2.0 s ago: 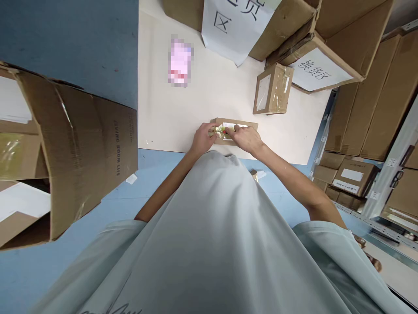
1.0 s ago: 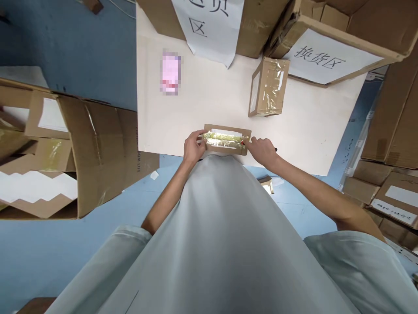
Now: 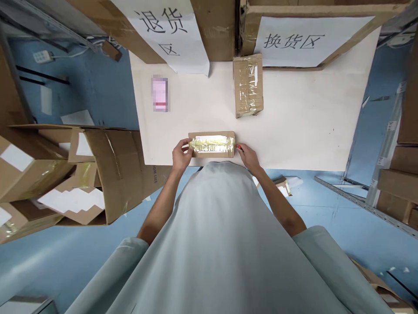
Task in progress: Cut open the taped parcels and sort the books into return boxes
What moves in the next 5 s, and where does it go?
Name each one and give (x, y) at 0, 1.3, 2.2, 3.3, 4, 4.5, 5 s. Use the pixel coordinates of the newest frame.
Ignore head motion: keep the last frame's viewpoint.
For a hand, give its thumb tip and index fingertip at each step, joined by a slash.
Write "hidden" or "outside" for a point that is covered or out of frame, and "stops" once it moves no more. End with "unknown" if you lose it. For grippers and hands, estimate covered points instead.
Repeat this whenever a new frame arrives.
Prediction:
small taped cardboard parcel: (212, 145) (199, 145) (194, 149) (192, 153) (194, 150) (197, 147) (197, 148)
red and black utility knife: (238, 147) (165, 170) (120, 168) (121, 166) (156, 171) (178, 157) (176, 152)
left hand: (193, 147)/(192, 141) (195, 166)/(180, 130) (184, 141)/(185, 139) (181, 143)/(184, 141) (180, 140)/(186, 138) (205, 151)/(213, 150) (206, 153)/(214, 150)
right hand: (238, 147)/(235, 146) (209, 159)/(213, 155) (179, 162)/(187, 154) (176, 166)/(185, 160) (194, 172)/(203, 163) (214, 158)/(219, 154) (214, 157)/(220, 151)

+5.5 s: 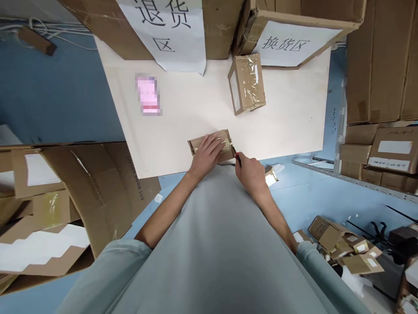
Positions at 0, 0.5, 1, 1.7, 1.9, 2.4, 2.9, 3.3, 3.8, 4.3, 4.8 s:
small taped cardboard parcel: (212, 147) (202, 152) (194, 154) (223, 141) (223, 143) (224, 140) (223, 142) (222, 140) (221, 146) (220, 153) (220, 153)
red and black utility knife: (236, 156) (259, 135) (266, 140) stops
left hand: (222, 151)/(228, 144) (201, 160)/(209, 149) (179, 170)/(179, 157) (200, 145)/(201, 143) (205, 150)/(203, 148) (209, 152)/(206, 153) (208, 163)/(201, 156) (208, 158)/(207, 144) (236, 143)/(229, 142) (221, 146)/(219, 149) (222, 141)/(217, 144)
right hand: (239, 160)/(239, 158) (254, 141)/(259, 134) (217, 145)/(216, 145) (246, 139)/(244, 137) (243, 139)/(242, 139) (240, 141)/(240, 132) (240, 121)/(241, 128) (243, 127)/(239, 128) unknown

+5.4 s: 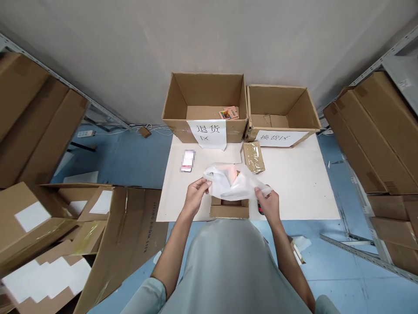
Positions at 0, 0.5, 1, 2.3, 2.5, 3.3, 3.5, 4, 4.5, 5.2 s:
small taped cardboard parcel: (229, 208) (229, 208) hidden (231, 195) (231, 196) (229, 207) stops
white wrapping sheet: (234, 183) (233, 192) (224, 192) (229, 199) (230, 198) (232, 203) stops
small pink book with colorful cover: (231, 174) (235, 177) (229, 176) hidden hidden (241, 189) (240, 187) (238, 182) (240, 178) (242, 173)
left hand: (212, 181)/(208, 189) (213, 184)/(211, 185) (205, 180)/(199, 185) (219, 204)/(214, 205) (220, 204)/(216, 205) (225, 177)/(225, 175) (230, 184)/(225, 184) (230, 198)/(226, 196) (228, 197)/(223, 181) (232, 192)/(234, 189)
right hand: (256, 186)/(258, 193) (254, 180)/(260, 166) (248, 183)/(249, 174) (236, 198)/(234, 199) (234, 195)/(233, 196) (254, 196)/(256, 198) (255, 191)/(257, 191) (246, 168)/(246, 168) (248, 174)/(250, 165) (237, 187)/(241, 178)

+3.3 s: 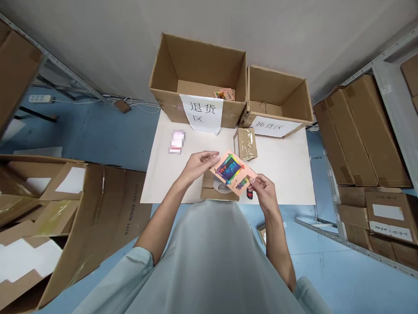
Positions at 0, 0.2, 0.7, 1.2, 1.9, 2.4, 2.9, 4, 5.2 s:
small taped cardboard parcel: (219, 189) (219, 189) (219, 189) (219, 189) (219, 189) (219, 189) (219, 189) (227, 178) (298, 275)
white wrapping sheet: (221, 186) (221, 186) (221, 186) (221, 186) (221, 186) (221, 186) (221, 186) (230, 180) (297, 273)
small pink book with colorful cover: (233, 174) (233, 171) (229, 166) (233, 160) (233, 157) (231, 165) (221, 154) (225, 94) (225, 94)
left hand: (222, 157)/(220, 157) (227, 164)/(220, 166) (226, 179)/(221, 178) (224, 177)/(219, 162) (229, 173)/(229, 171) (227, 166)/(224, 162) unknown
right hand: (250, 178)/(250, 181) (252, 173)/(251, 174) (244, 150)/(243, 151) (248, 154)/(248, 147) (235, 167)/(238, 161) (245, 165)/(239, 159) (228, 157)/(227, 145) (240, 187)/(241, 184) (307, 305)/(305, 302)

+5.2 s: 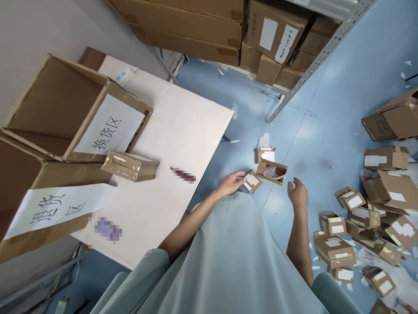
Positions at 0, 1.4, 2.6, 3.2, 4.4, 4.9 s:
small taped cardboard parcel: (131, 167) (140, 196) (159, 201) (146, 207) (154, 205) (154, 201)
left hand: (247, 179)/(246, 174) (127, 231)/(123, 225) (157, 226)/(156, 222) (131, 231)/(131, 225) (139, 222)/(144, 218) (142, 226)/(140, 221)
right hand: (289, 182)/(292, 178) (156, 201)/(141, 193) unknown

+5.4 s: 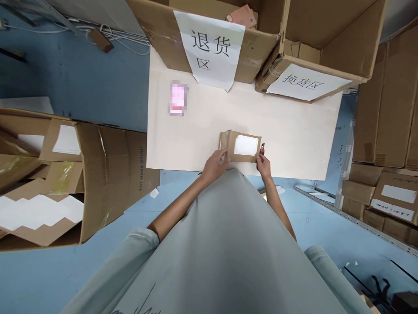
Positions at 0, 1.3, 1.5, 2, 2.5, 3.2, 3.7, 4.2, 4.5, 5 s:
small taped cardboard parcel: (240, 147) (232, 148) (238, 146) (239, 152) (241, 154) (241, 153) (241, 153) (243, 154) (241, 154) (215, 151)
red and black utility knife: (262, 151) (262, 151) (262, 152) (262, 154) (266, 154) (234, 153) (249, 152) (277, 153) (263, 156) (253, 158)
left hand: (229, 159)/(229, 149) (220, 141)/(215, 131) (221, 142)/(215, 137) (222, 156)/(219, 152) (223, 155)/(225, 151) (223, 157)/(226, 151) (223, 157)/(226, 151) (225, 157)/(227, 151) (224, 156)/(226, 151) (201, 160)/(198, 154)
right hand: (256, 154)/(252, 154) (251, 142)/(254, 138) (258, 147)/(258, 141) (259, 158)/(259, 155) (265, 153)/(266, 148) (239, 155)/(235, 152) (245, 154)/(242, 154) (271, 153)/(266, 154) (262, 155)/(258, 154) (254, 154)/(248, 153)

